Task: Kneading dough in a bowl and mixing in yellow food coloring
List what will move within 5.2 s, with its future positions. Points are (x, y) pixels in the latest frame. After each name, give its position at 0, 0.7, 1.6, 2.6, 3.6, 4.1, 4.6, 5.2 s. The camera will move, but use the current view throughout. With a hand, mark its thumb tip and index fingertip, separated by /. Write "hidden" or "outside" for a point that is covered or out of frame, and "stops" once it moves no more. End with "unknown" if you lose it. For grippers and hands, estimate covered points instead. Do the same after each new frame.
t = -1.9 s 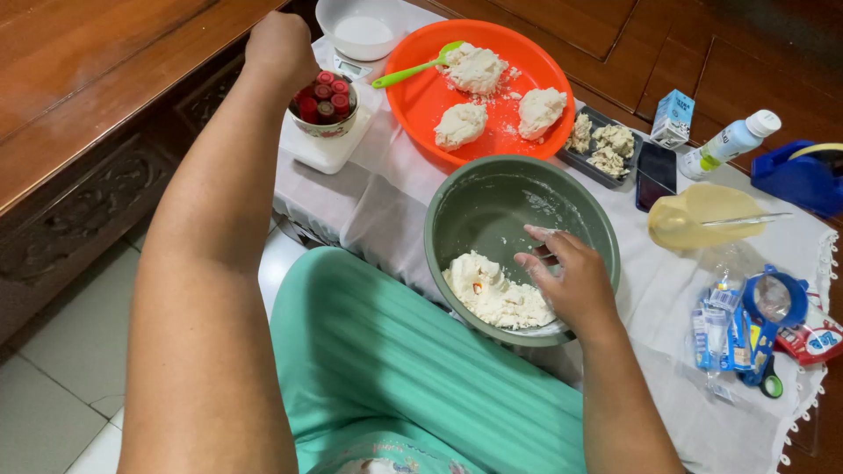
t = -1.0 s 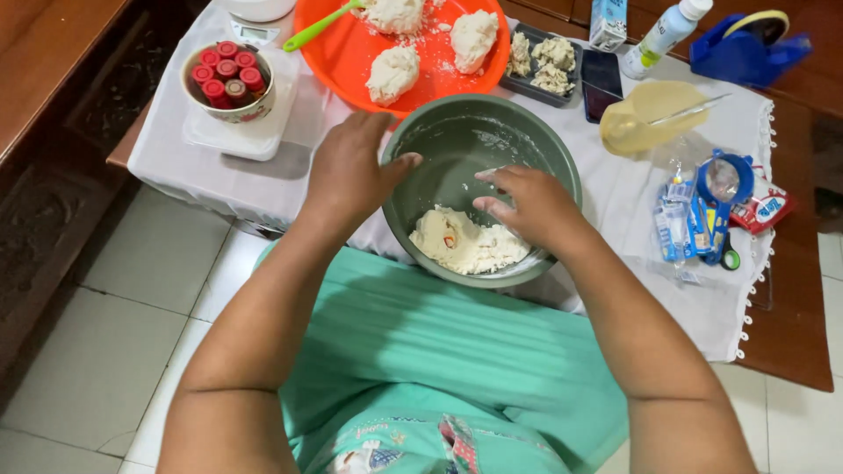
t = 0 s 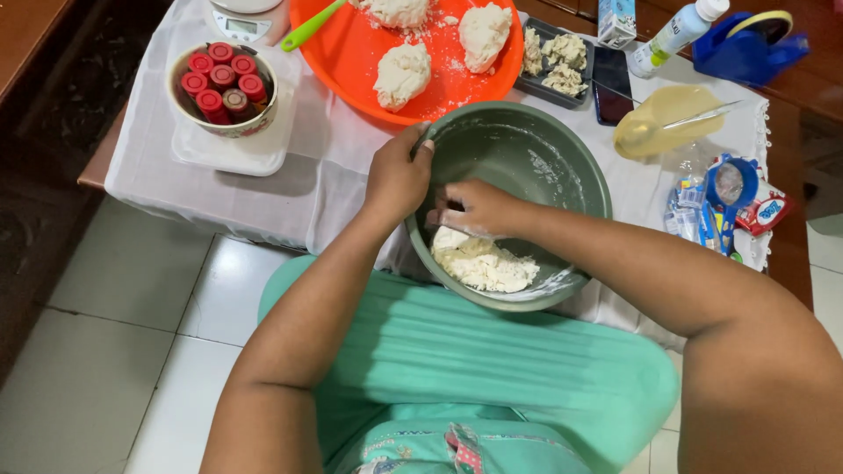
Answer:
green plastic mixing bowl: (508, 207) (512, 207) (522, 218) (521, 214) (518, 214) (519, 213) (521, 212) (520, 222)
crumbly dough with yellow coloring: (479, 259) (476, 265) (481, 268) (482, 263) (480, 260) (481, 245) (484, 258) (483, 233)
left hand: (429, 146)/(428, 127) (437, 159)/(419, 122) (442, 167)/(441, 135) (441, 169)/(436, 137) (434, 168)/(433, 135) (438, 165)/(435, 132) (442, 184)/(427, 146) (440, 180)/(434, 151)
right hand: (436, 225)/(443, 220) (429, 229)/(439, 224) (436, 216)/(436, 218) (433, 249)/(441, 246) (430, 222)/(429, 228) (464, 263)/(458, 265) (435, 236)/(455, 242) (435, 238)/(436, 247)

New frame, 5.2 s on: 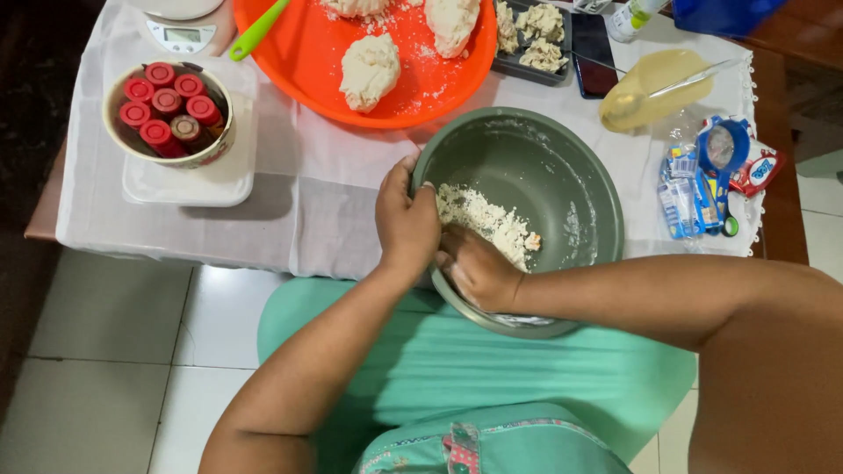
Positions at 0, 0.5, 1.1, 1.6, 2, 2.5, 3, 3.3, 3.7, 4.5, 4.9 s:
green plastic mixing bowl: (518, 221) (520, 216) (512, 214) (499, 214) (504, 216) (516, 216) (516, 235) (521, 231) (523, 228) (519, 214) (518, 216)
crumbly dough with yellow coloring: (482, 244) (482, 257) (473, 242) (472, 255) (475, 259) (485, 258) (479, 278) (482, 268) (491, 242) (481, 254) (483, 251)
left hand: (429, 189)/(418, 157) (440, 214)/(429, 190) (428, 187)/(424, 168) (430, 158)/(438, 134) (431, 157)/(426, 137) (421, 172)/(421, 152) (429, 179)/(431, 159) (434, 203)/(429, 185) (437, 185)/(435, 173) (435, 186)/(434, 166) (435, 190)/(428, 172)
right hand: (432, 252)/(433, 259) (438, 197)/(433, 217) (427, 254)/(438, 253) (480, 245)/(472, 244) (457, 275)/(461, 266) (449, 232)/(429, 210) (427, 258)/(440, 263) (438, 230)/(450, 228) (443, 265)/(455, 272) (456, 225)/(457, 221) (429, 226)/(428, 213)

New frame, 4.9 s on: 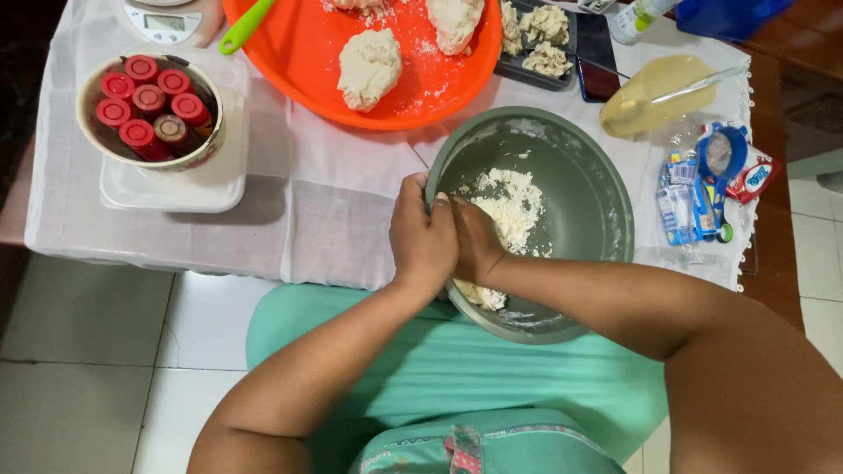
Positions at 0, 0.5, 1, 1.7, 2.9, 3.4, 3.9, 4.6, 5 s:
right hand: (432, 230)/(431, 216) (473, 228)/(468, 221) (438, 258)/(458, 259) (452, 240)/(433, 236) (434, 255)/(455, 254) (470, 232)/(461, 217) (422, 248)/(424, 236) (451, 281)/(456, 277) (433, 258)/(457, 258)

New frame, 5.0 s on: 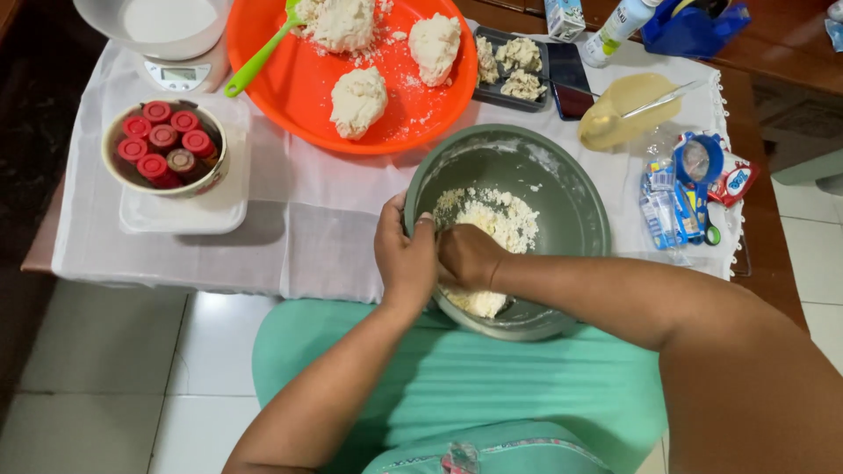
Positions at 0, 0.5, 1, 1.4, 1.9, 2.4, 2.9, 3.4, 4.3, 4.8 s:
green plastic mixing bowl: (507, 232) (507, 229) (508, 234) (507, 226) (506, 227) (516, 229) (513, 237) (514, 249) (507, 231) (501, 228)
crumbly dough with yellow coloring: (479, 271) (481, 267) (486, 269) (484, 266) (482, 259) (498, 260) (486, 277) (498, 272) (477, 275) (474, 272)
left hand: (428, 216)/(415, 192) (418, 208)/(412, 187) (426, 210)/(418, 189) (416, 205)/(414, 183) (421, 206)/(414, 183) (434, 215)/(423, 179) (429, 209)/(426, 170) (428, 206)/(425, 170) (431, 192)/(427, 178) (416, 204)/(411, 184)
right hand: (429, 269)/(452, 269) (456, 257)/(449, 256) (426, 272)/(434, 265) (463, 262)/(451, 242) (434, 269)/(435, 262) (446, 195)/(454, 203) (478, 239)/(464, 236) (443, 273)/(450, 274) (464, 277)/(451, 269) (417, 260)/(439, 261)

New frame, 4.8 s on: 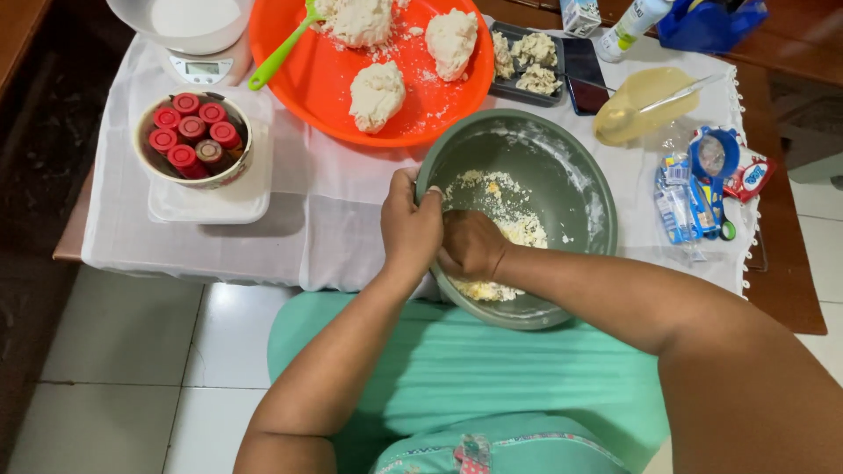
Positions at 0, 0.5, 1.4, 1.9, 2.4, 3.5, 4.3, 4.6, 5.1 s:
green plastic mixing bowl: (516, 219) (522, 209) (526, 222) (530, 220) (524, 221) (525, 212) (564, 207) (556, 213) (537, 197)
crumbly dough with yellow coloring: (487, 263) (504, 256) (486, 262) (491, 260) (505, 266) (499, 251) (493, 225) (489, 232) (481, 214)
left hand: (434, 194)/(428, 176) (435, 203)/(429, 159) (441, 203)/(433, 174) (453, 204)/(439, 175) (439, 205)/(425, 171) (448, 214)/(436, 179) (467, 220)/(484, 170) (462, 216)/(479, 162) (444, 227)/(444, 167)
right hand: (432, 251)/(453, 253) (460, 271)/(464, 273) (475, 234)/(460, 222) (441, 223)/(443, 224) (462, 282)/(469, 282) (463, 275)/(469, 262) (465, 203)/(473, 196) (484, 198)/(488, 197) (513, 132)/(508, 145)

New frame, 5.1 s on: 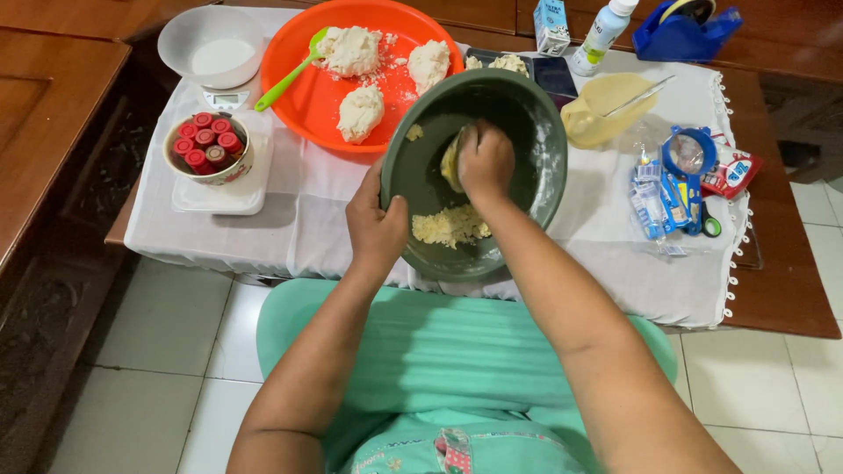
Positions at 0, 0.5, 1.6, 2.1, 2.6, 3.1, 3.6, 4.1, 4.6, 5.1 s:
green plastic mixing bowl: (474, 174) (476, 173) (479, 181) (479, 181) (490, 188) (479, 183) (478, 185) (474, 184) (490, 200) (482, 194)
crumbly dough with yellow coloring: (450, 204) (460, 219) (450, 225) (445, 222) (440, 237) (437, 238) (454, 259) (453, 252) (443, 252) (453, 255)
left hand: (397, 202)/(391, 150) (398, 198)/(398, 149) (401, 180)/(399, 131) (403, 190)/(396, 170) (409, 162)/(412, 152) (403, 164)/(409, 155) (401, 161)/(407, 153) (400, 167)/(402, 155) (407, 172)/(413, 166) (411, 168)/(417, 158)
right hand: (472, 130)/(472, 142) (403, 189)/(416, 193) (455, 224)/(447, 188) (444, 224)/(445, 192) (421, 215)/(418, 210) (407, 190)/(410, 203) (438, 245)/(437, 245) (409, 228)/(424, 228) (430, 209)/(435, 216) (414, 211)/(417, 206)

